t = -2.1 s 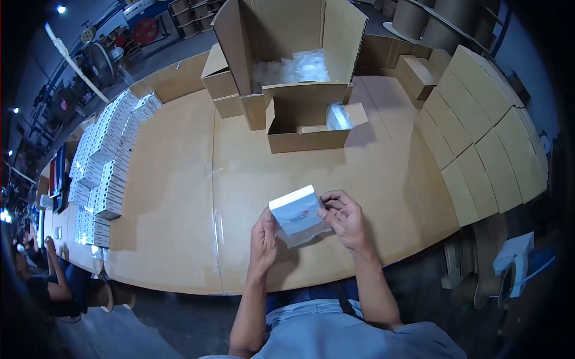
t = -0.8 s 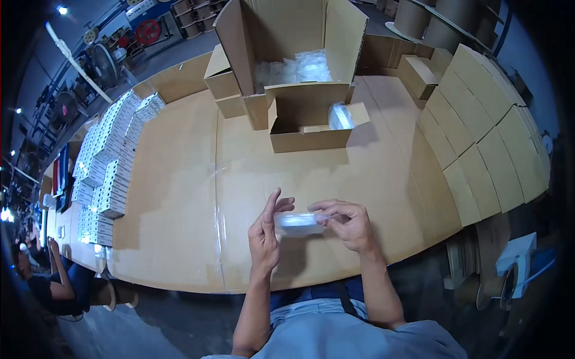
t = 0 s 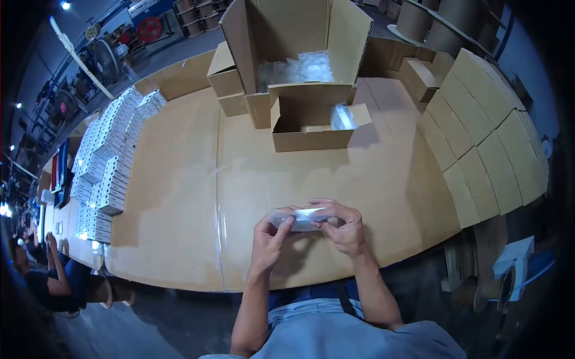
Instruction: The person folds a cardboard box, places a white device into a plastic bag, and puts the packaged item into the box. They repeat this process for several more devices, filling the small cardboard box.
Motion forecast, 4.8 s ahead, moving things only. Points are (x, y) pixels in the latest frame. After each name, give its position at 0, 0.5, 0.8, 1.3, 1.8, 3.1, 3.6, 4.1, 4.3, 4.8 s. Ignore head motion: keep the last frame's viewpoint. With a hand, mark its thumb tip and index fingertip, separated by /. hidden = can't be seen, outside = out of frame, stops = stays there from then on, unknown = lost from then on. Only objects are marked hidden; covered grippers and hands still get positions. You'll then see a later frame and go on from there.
small white product box: (304, 219) (298, 217) (299, 220) (305, 222) (332, 152) (339, 119) (334, 117) stops
clear plastic bag: (302, 218) (296, 214) (299, 219) (302, 224) (328, 148) (337, 118) stops
small white product box: hidden hidden hidden hidden hidden hidden (210, 167) (336, 162) (356, 153) (366, 144)
left hand: (292, 218)/(295, 210) (275, 207)/(284, 208) (271, 208)/(289, 211) (296, 229)/(295, 212) (241, 214)/(233, 194) (101, 155)/(99, 144) (210, 189)/(205, 181) (306, 63)/(303, 60) (310, 67)/(307, 64) (303, 56)/(301, 54)
right hand: (315, 224)/(312, 215) (327, 218)/(324, 210) (311, 227)/(305, 211) (317, 226)/(314, 211) (348, 163)/(354, 161) (350, 129)/(356, 120) (255, 181)/(250, 163) (338, 176)/(333, 172) (358, 170)/(353, 162) (368, 160)/(363, 152)

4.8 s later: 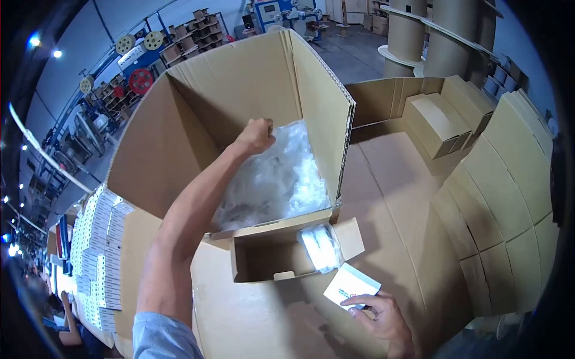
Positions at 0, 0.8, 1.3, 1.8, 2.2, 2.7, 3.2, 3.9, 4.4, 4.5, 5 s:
small white product box: (352, 288) (283, 349) outside outside (286, 356) outside outside outside (308, 354) (307, 358) outside
left hand: (269, 139)/(267, 135) outside outside outside outside outside outside outside outside outside outside
right hand: (352, 310)/(345, 302) outside/(277, 358) outside outside outside outside outside outside outside outside outside

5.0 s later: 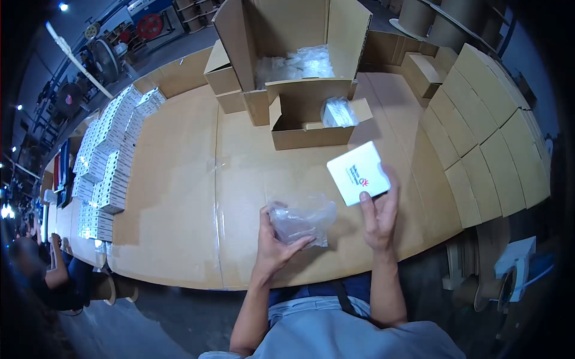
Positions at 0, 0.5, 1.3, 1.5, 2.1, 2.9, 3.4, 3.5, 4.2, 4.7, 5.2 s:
small white product box: (358, 173) (309, 188) (299, 205) (287, 199) (292, 208) (294, 221) (295, 220) (294, 221) (297, 223) (317, 170) (331, 103)
clear plastic bag: (302, 222) (298, 227) (303, 236) (294, 232) (296, 232) (293, 220) (291, 217) (291, 217) (296, 225) (313, 167) (329, 99)
left hand: (314, 238)/(284, 207) (314, 240)/(284, 206) (277, 216)/(280, 207) (264, 210)/(264, 203) (264, 212)/(264, 207) (284, 217)/(281, 205) (274, 211)/(284, 212) (273, 212)/(280, 212) (291, 222)/(286, 203) (240, 204)/(250, 198) (136, 197)/(135, 193)
right hand: (364, 192)/(378, 168) (318, 216)/(327, 195) (315, 210)/(309, 195) (321, 206)/(323, 182) (318, 211)/(317, 207) (307, 222)/(307, 209) (333, 198)/(327, 193) (319, 217)/(314, 208) (309, 225)/(308, 210) (332, 181)/(337, 174) (338, 117)/(344, 115)

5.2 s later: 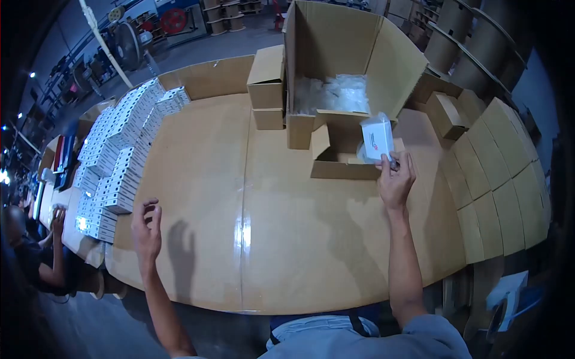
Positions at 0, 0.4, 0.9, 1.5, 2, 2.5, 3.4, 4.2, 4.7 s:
small white product box: (377, 141) (371, 147) (367, 152) stops
clear plastic bag: (376, 137) (369, 144) (366, 150) stops
small white product box: hidden hidden hidden (138, 152) (341, 194) (397, 193) (397, 169) (377, 224) (360, 230)
clear plastic bag: hidden hidden hidden hidden hidden hidden (365, 177) (344, 263) (336, 242)
left hand: (156, 208)/(155, 202) (152, 192)/(146, 185) (117, 148)/(110, 133) (139, 167)/(134, 159) (328, 210)/(323, 191) (325, 103)/(334, 105) (351, 179)/(345, 180) (333, 237)/(324, 240) (326, 234)/(329, 235)
right hand: (384, 157)/(390, 156) (379, 158)/(383, 156) (376, 165)/(381, 155) (333, 193)/(342, 171) (346, 204)/(340, 197) (397, 204)/(393, 198) (365, 196)/(380, 174) (361, 252)/(366, 234) (357, 241)/(348, 249)

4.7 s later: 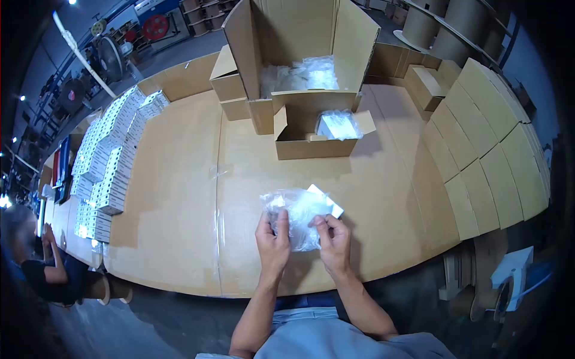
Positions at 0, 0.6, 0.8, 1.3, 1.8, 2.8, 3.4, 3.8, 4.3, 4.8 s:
small white product box: (322, 206) (313, 207) (324, 202) (322, 205) (325, 207) (333, 207) (354, 201) (357, 190) (338, 201) (305, 202)
clear plastic bag: (296, 218) (291, 227) (298, 218) (306, 225) (308, 226) (309, 215) (301, 227) (306, 230) (300, 228) (306, 235)
left hand: (282, 210)/(288, 212) (257, 211)/(256, 208) (273, 217)/(258, 208) (298, 215)/(292, 211) (300, 217)/(295, 212) (304, 230)/(284, 206) (311, 241)/(287, 216) (312, 241)/(290, 218) (310, 235)/(289, 212) (317, 237)/(292, 209)
right hand: (318, 217)/(312, 226) (305, 224)/(305, 220) (312, 220)/(315, 216) (311, 224)/(317, 218) (311, 226)/(318, 220) (324, 223)/(322, 224) (360, 220)/(346, 216) (361, 204)/(393, 183) (355, 210)/(364, 192) (341, 199)/(320, 189)

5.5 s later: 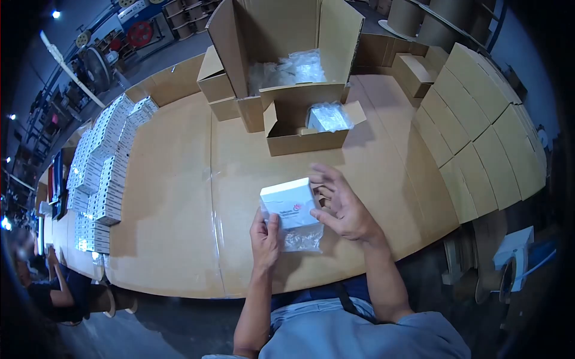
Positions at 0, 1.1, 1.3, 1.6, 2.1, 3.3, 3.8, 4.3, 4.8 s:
small white product box: (289, 205) (299, 214) (293, 218) (296, 222) (293, 224) (299, 205) (316, 107) (315, 117) (316, 121)
clear plastic bag: (296, 225) (297, 212) (291, 212) (292, 220) (292, 221) (295, 203) (315, 104) (313, 115) (314, 119)
left hand: (273, 213)/(277, 204) (266, 217)/(273, 200) (255, 212)/(265, 199) (280, 218)/(276, 199) (273, 215)/(281, 215) (264, 219)/(265, 207) (141, 199)/(138, 193) (107, 169)/(101, 162) (97, 155)/(95, 144)
right hand: (312, 214)/(310, 173) (326, 202)/(319, 197) (314, 210)/(310, 196) (305, 216)/(305, 204) (322, 209)/(318, 206) (318, 208)/(320, 199) (329, 123)/(333, 120) (323, 126)/(325, 124) (330, 132)/(327, 125)

